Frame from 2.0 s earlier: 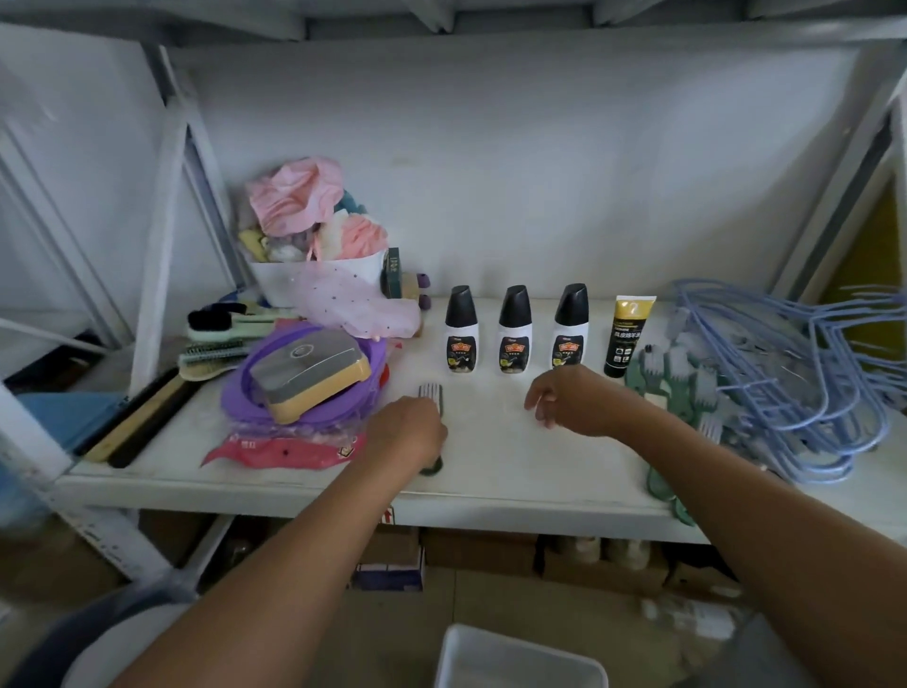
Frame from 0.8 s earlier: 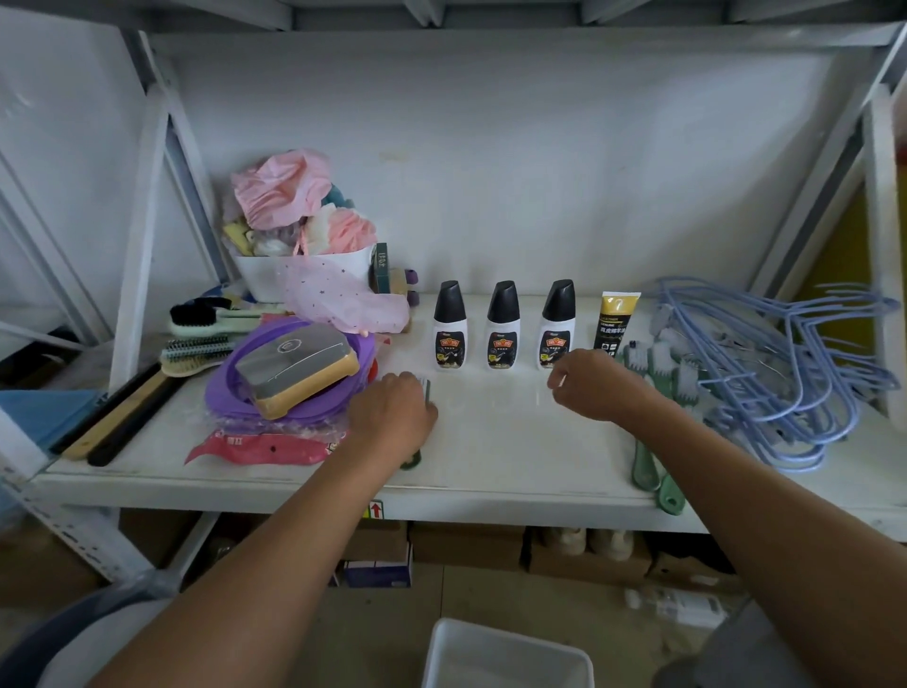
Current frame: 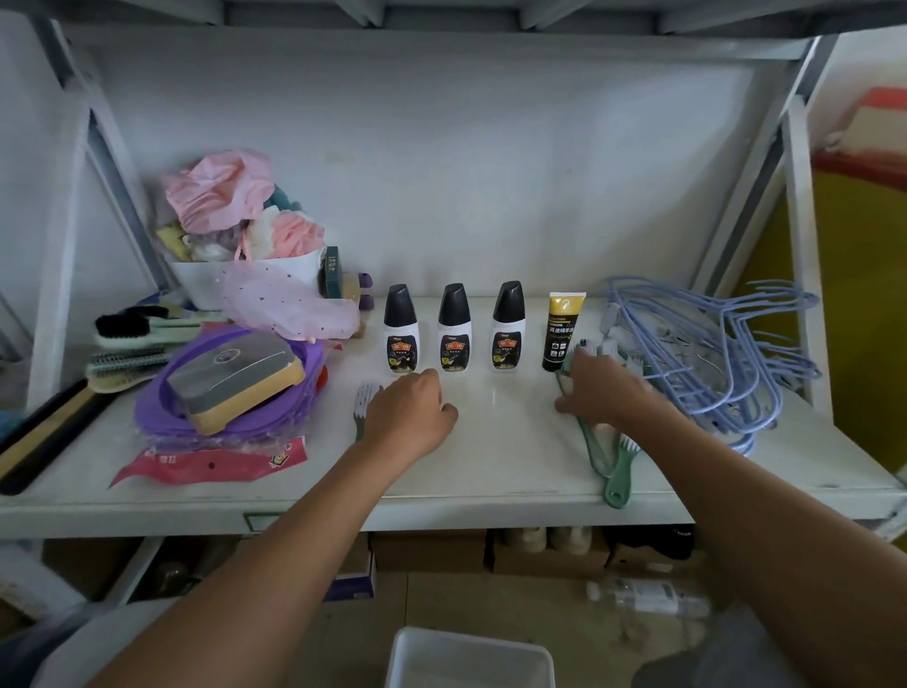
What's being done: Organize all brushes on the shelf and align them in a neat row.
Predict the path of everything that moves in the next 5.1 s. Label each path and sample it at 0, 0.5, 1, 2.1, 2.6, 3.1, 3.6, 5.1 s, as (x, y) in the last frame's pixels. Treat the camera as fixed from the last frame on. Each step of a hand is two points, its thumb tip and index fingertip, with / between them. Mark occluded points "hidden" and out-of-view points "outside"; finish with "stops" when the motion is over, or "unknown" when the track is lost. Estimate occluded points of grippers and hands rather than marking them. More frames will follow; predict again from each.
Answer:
dark green scrub brush: (361, 418) (361, 418) (361, 418) (333, 427) (344, 427) (352, 425) (355, 426) (359, 425)
dark green scrub brush: (590, 434) (447, 437) (412, 448) (382, 425) stops
left hand: (446, 398)/(434, 399) (405, 398)/(417, 393) (328, 403)/(339, 399) (359, 416)/(352, 392) (364, 420)/(360, 391) (368, 418)/(361, 390) (369, 422)/(361, 390) (495, 410)/(512, 398)
right hand: (558, 401)/(577, 369) (477, 406)/(458, 394) (406, 433)/(425, 397) (386, 403)/(395, 373) (384, 415)/(394, 374) (388, 417)/(396, 378) (386, 414)/(396, 375) (600, 430)/(617, 416)

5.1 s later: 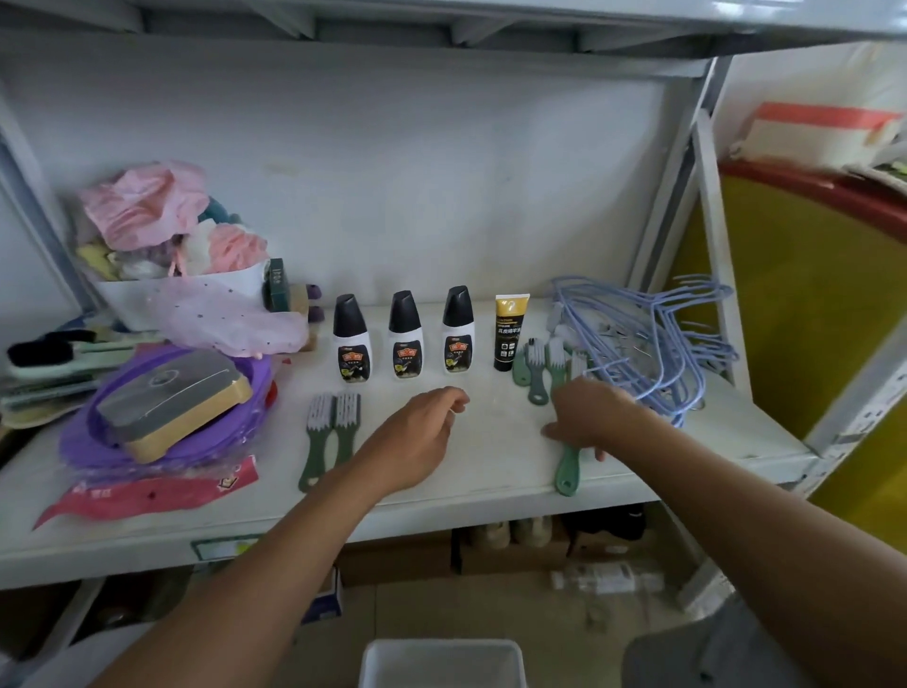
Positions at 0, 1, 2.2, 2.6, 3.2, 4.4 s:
green scrub brush: (570, 452) (528, 448) (372, 430) (367, 432) (361, 433) (365, 441)
left hand: (448, 413)/(465, 400) (410, 417)/(422, 414) (314, 425)/(313, 400) (322, 421)/(320, 397) (319, 423)/(320, 396) (430, 407)/(451, 380)
right hand: (549, 423)/(564, 409) (506, 430)/(511, 400) (371, 420)/(377, 381) (366, 425)/(370, 384) (364, 423)/(369, 383) (534, 409)/(538, 400)

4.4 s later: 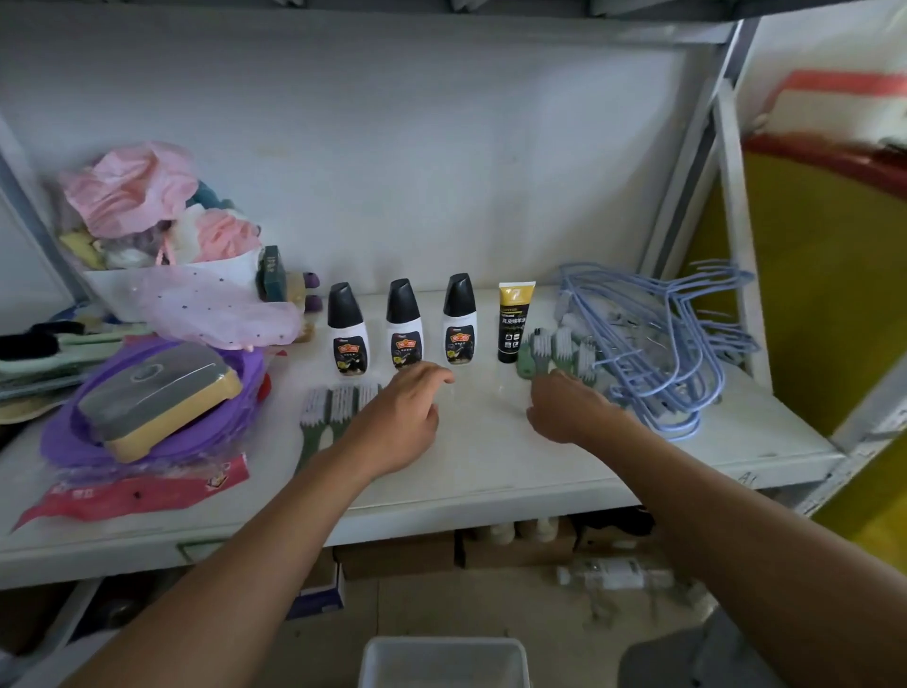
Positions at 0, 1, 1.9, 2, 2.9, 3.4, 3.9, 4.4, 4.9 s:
green scrub brush: (585, 372) (583, 407) (524, 450) (516, 451) (457, 427) (438, 430) (404, 428) stops
left hand: (429, 403)/(451, 374) (469, 409)/(494, 386) (439, 400)/(461, 377) (419, 389)/(441, 369) (298, 386)/(317, 357) (322, 396)/(328, 353) (311, 403)/(315, 362) (297, 404)/(306, 362) (365, 394)/(375, 354)
right hand: (539, 404)/(544, 395) (521, 459)/(520, 388) (531, 422)/(533, 433) (523, 423)/(517, 424) (432, 430)/(425, 379) (431, 426)/(419, 372) (397, 423)/(394, 368) (392, 422)/(388, 364) (486, 390)/(494, 375)

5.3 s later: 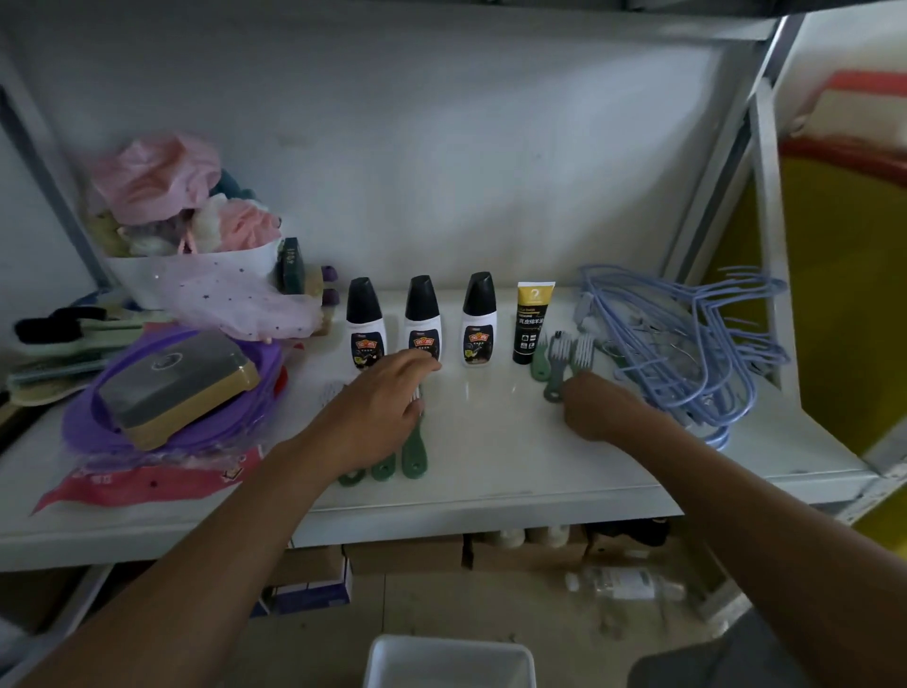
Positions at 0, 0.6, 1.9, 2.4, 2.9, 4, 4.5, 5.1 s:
green scrub brush: (581, 366) (582, 388) (505, 447) (479, 423) (437, 422) (445, 424) stops
gray-blue scrub brush: (557, 367) (557, 367) (557, 367) (557, 367) (557, 367) (558, 368) (554, 406) (553, 415)
left hand: (421, 396)/(438, 357) (422, 403)/(442, 367) (398, 398)/(424, 363) (370, 390)/(392, 355) (348, 389)/(371, 349) (436, 400)/(454, 347) (448, 409)/(466, 355) (443, 407)/(466, 352)
right hand: (577, 399)/(563, 392) (573, 412)/(570, 407) (503, 437)/(493, 417) (468, 417)/(467, 372) (429, 412)/(436, 364) (562, 397)/(546, 397) (554, 424)/(534, 424) (547, 448)/(532, 418)

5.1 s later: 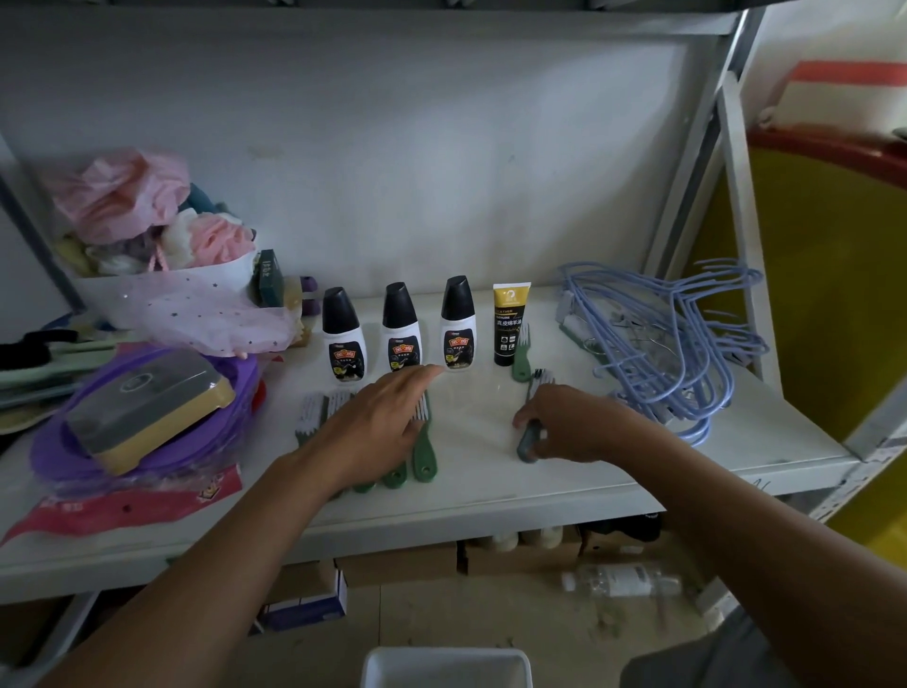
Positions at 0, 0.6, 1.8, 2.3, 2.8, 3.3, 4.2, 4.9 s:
gray-blue scrub brush: (534, 417) (503, 442) (446, 428) (447, 429) (468, 428) stops
green scrub brush: (522, 356) (522, 356) (522, 356) (522, 356) (522, 356) (519, 356) (526, 371) (540, 415)
left hand: (421, 415)/(442, 359) (410, 413)/(427, 354) (313, 410)/(290, 387) (326, 415)/(307, 393) (345, 414)/(330, 393) (358, 412)/(326, 387) (360, 412)/(335, 373) (426, 423)/(415, 369)
right hand: (529, 451)/(514, 422) (504, 436)/(500, 395) (439, 408)/(436, 391) (436, 408)/(425, 386) (454, 410)/(446, 387) (540, 387)/(531, 374) (546, 400)/(543, 395) (533, 403)/(526, 377)

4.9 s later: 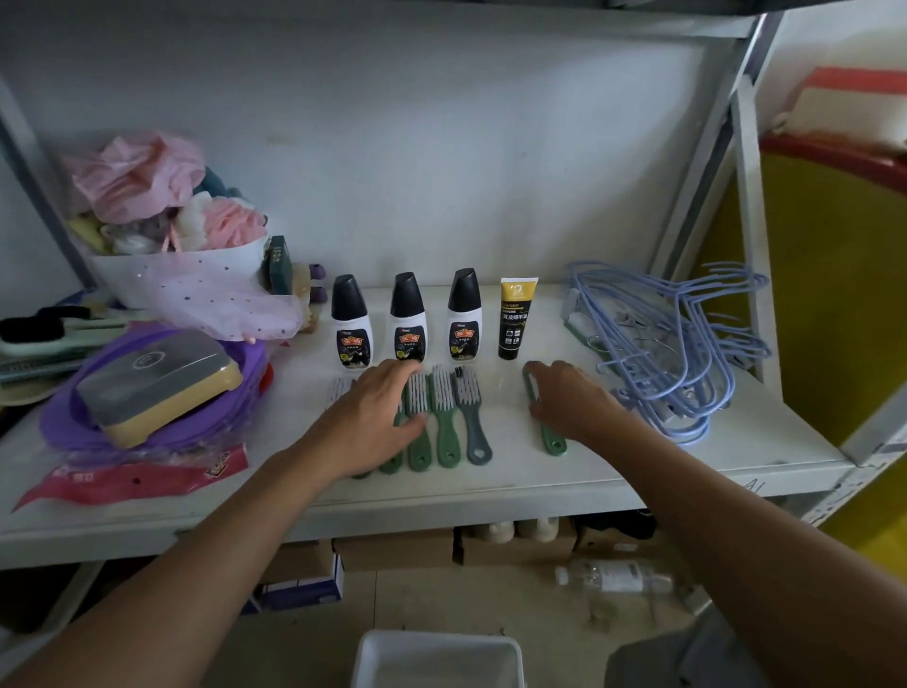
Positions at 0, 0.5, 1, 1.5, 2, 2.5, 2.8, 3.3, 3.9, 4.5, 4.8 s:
green scrub brush: (541, 409) (505, 408) (500, 410) stops
green scrub brush: (585, 335) (585, 335) (585, 335) (585, 335) (585, 335) (585, 335) (580, 335) (576, 339) (544, 377) (536, 406) (535, 406)
left hand: (430, 410)/(422, 358) (423, 410)/(419, 358) (418, 411)/(415, 358) (417, 410)/(413, 356) (431, 406)/(427, 350) (446, 408)/(444, 352) (434, 409)/(436, 355) (424, 411)/(427, 359) (413, 426)/(415, 376) (388, 407)/(379, 359) (366, 397)/(357, 352)
right hand: (535, 396)/(530, 370) (500, 391)/(490, 370) (492, 400)/(486, 365) (489, 411)/(485, 371) (533, 368)/(561, 357) (529, 355)/(573, 343) (528, 359)/(572, 341) (529, 353)/(574, 341) (551, 402)/(548, 404) (544, 392)/(540, 365) (533, 389)/(519, 358)

